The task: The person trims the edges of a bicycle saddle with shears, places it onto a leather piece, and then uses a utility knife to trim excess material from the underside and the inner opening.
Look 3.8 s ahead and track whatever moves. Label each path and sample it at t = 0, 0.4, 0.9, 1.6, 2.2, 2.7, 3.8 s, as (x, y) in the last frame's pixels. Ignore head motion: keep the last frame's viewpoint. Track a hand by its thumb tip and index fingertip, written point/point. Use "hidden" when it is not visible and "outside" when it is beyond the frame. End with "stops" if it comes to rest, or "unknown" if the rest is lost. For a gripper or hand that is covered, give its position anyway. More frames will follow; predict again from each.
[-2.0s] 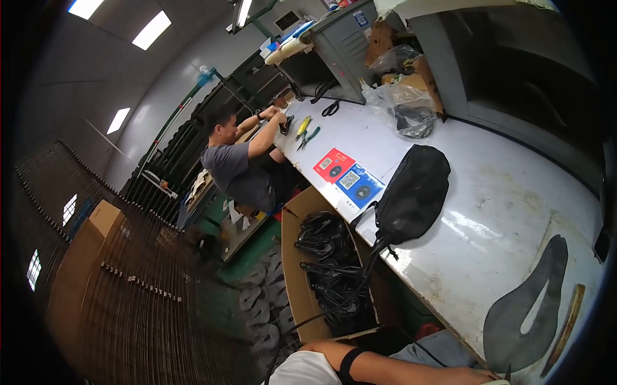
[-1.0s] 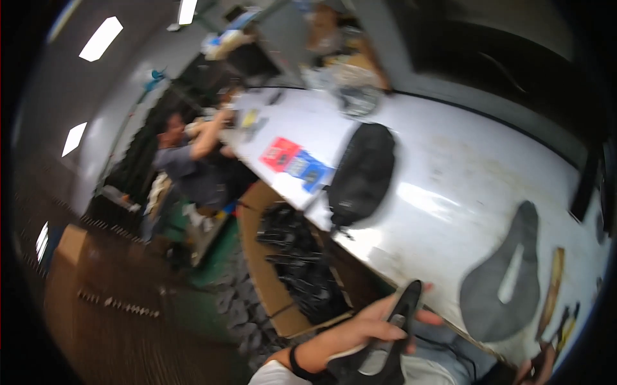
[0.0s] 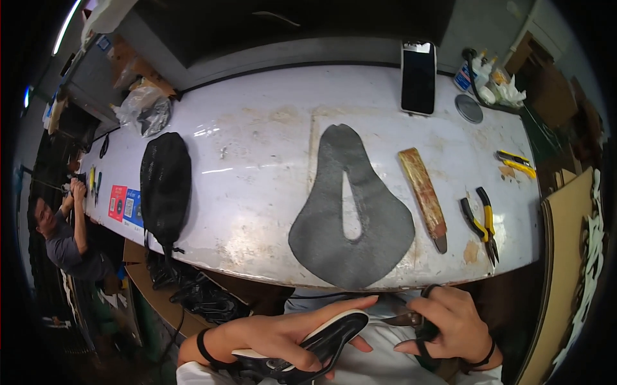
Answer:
black bicycle saddle with white foam edge: (310, 351) (310, 360) (304, 371) (297, 361) (248, 355) (223, 342) (233, 326)
black-handled shears: (413, 321) (394, 334) (392, 349) (375, 339) (320, 330) (299, 329) hidden
left hand: (320, 366)/(368, 299) (320, 372)/(370, 319) outside/(363, 340) (300, 383)/(333, 332) (250, 373)/(288, 338) (221, 333)/(248, 306) (184, 286)/(208, 267)
right hand: (394, 350)/(412, 308) (390, 357)/(399, 324) (391, 363)/(396, 337) (412, 330)/(398, 326) (360, 326)/(351, 315) (347, 329)/(332, 316) unknown

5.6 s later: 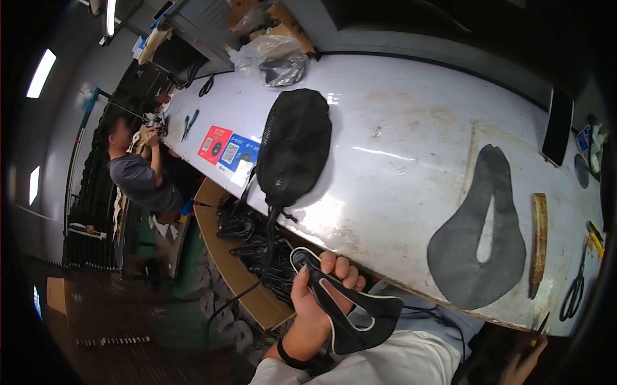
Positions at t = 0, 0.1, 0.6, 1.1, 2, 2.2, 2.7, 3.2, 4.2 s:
black bicycle saddle with white foam edge: (349, 306) (345, 308) (326, 316) (330, 316) (330, 314) (329, 315) (333, 313) (316, 317) (320, 335)
yellow and black pliers: (538, 334) (536, 341) (355, 330) (353, 330) (349, 331) (349, 332) (352, 330) (385, 331) (380, 316)
left hand: (301, 270)/(324, 272) (290, 270)/(326, 278) (282, 321)/(320, 304) (284, 320)/(327, 305) (281, 321)/(325, 303) (282, 323)/(325, 305) (285, 316)/(329, 300) (291, 312)/(326, 293) (335, 328)/(347, 300)
right hand: (523, 348)/(538, 334) (516, 343)/(526, 333) (361, 347)/(369, 333) (358, 345)/(370, 335) (355, 347)/(369, 332) (357, 348)/(370, 333) (359, 342)/(372, 331) (393, 337)/(391, 327) (381, 331)/(394, 327)

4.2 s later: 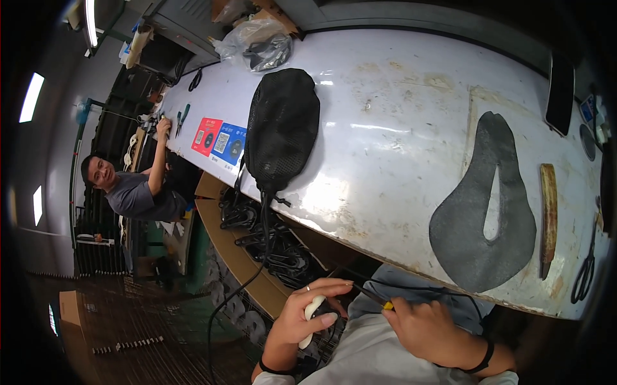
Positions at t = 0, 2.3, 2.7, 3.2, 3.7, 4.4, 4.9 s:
black bicycle saddle with white foam edge: (320, 325) (328, 300) (381, 290) (393, 283) (424, 271) (452, 276) (450, 275)
yellow and black pliers: (383, 302) (574, 241) (580, 243) stops
left hand: (335, 317)/(347, 287) (284, 249)/(315, 249) (350, 237)/(395, 225) (368, 243)/(405, 218) (436, 320)/(445, 245) (455, 345)/(476, 263) (456, 347)/(480, 255)
right hand: (384, 318)/(398, 313) (557, 320)/(559, 270) (428, 311)/(422, 280) (440, 311)/(433, 288) (463, 294)/(462, 283) (458, 309)/(455, 283) (460, 301)/(459, 291)

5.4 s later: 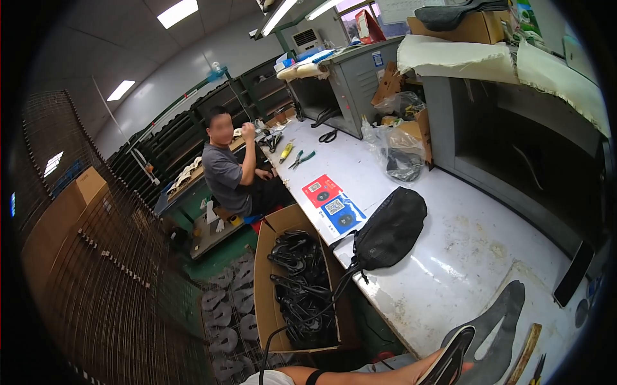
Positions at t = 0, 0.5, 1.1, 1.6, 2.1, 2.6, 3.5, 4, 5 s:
black bicycle saddle with white foam edge: (449, 360) (450, 363) (426, 371) (426, 369) (430, 368) (436, 376) (482, 346) (479, 337) (481, 336)
left hand: outside/(466, 353) (442, 379)/(461, 328) (449, 355)/(453, 355) (447, 353)/(443, 350) (452, 345)/(444, 346) (461, 345)/(470, 333) (464, 330)/(482, 313) (463, 337)/(478, 319) (464, 338)/(476, 322)
right hand: outside/(448, 379) outside outside outside outside outside (476, 375)/(503, 349) (469, 369)/(495, 339) (472, 367)/(498, 339)

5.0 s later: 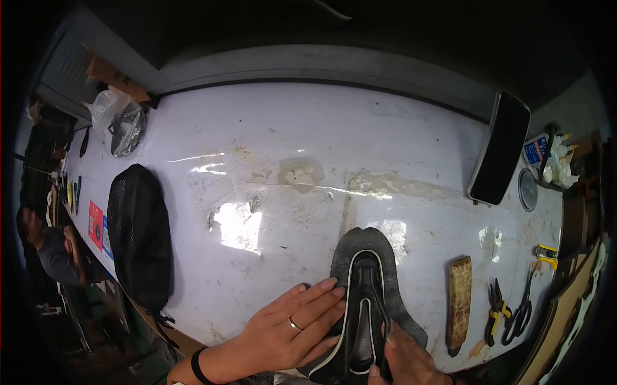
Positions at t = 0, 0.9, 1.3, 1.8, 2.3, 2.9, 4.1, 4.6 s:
black bicycle saddle with white foam edge: (361, 325) (366, 320) (346, 324) (345, 321) stops
left hand: (335, 334)/(340, 304) (324, 340)/(329, 321) outside outside/(352, 377) outside/(353, 379) outside/(354, 378) (345, 384)/(357, 383) (344, 384)/(358, 383)
right hand: (375, 366)/(390, 334) (388, 349)/(400, 314) (374, 350)/(387, 312) unknown

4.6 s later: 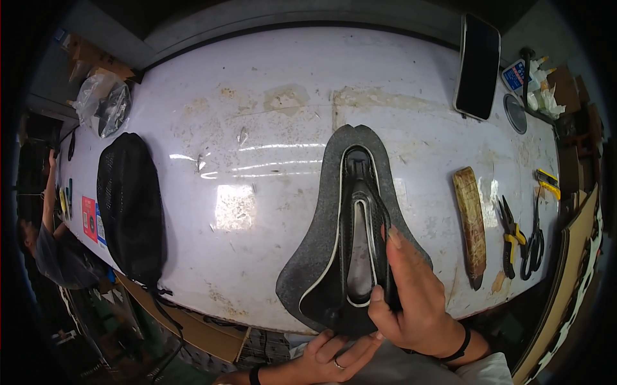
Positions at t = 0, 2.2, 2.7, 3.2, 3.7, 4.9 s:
black bicycle saddle with white foam edge: (355, 248) (285, 312) outside (372, 340) (375, 337) (382, 345)
dark leather saddle cover: (354, 239) (289, 290) (376, 356) (368, 314) (370, 314) (377, 330)
left hand: (365, 343)/(380, 337) (313, 327)/(313, 279) (328, 309)/(327, 278) (384, 325)/(381, 243) (387, 306)/(382, 263) (385, 312)/(379, 284)

